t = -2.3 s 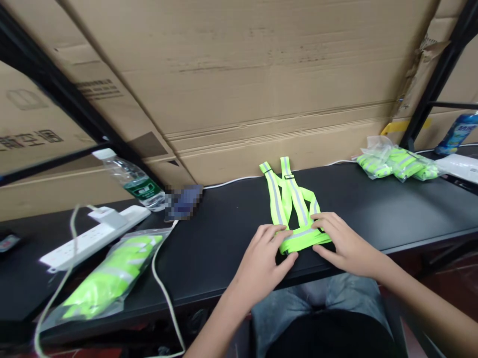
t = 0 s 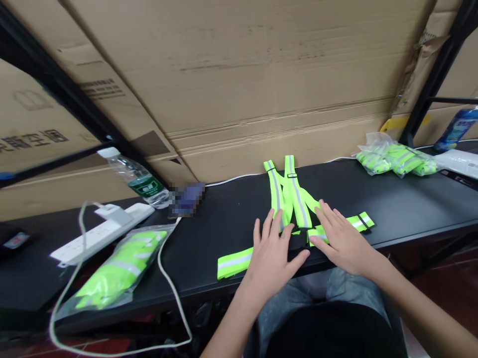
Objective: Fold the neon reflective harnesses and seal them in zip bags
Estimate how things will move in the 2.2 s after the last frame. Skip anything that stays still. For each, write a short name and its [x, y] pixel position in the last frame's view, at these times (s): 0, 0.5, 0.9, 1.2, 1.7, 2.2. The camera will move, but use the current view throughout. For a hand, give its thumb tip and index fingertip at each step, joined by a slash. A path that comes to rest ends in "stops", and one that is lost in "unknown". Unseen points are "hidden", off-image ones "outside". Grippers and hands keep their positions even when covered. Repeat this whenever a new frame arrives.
left hand: [306, 248]/[295, 225] [305, 210]/[300, 211] [304, 198]/[287, 191] [303, 188]/[291, 181] [303, 193]/[304, 191] [291, 203]/[280, 192]
right hand: [309, 238]/[313, 211] [308, 232]/[312, 208] [306, 235]/[311, 210] [306, 234]/[307, 215] [300, 234]/[300, 215] [299, 231]/[299, 217]

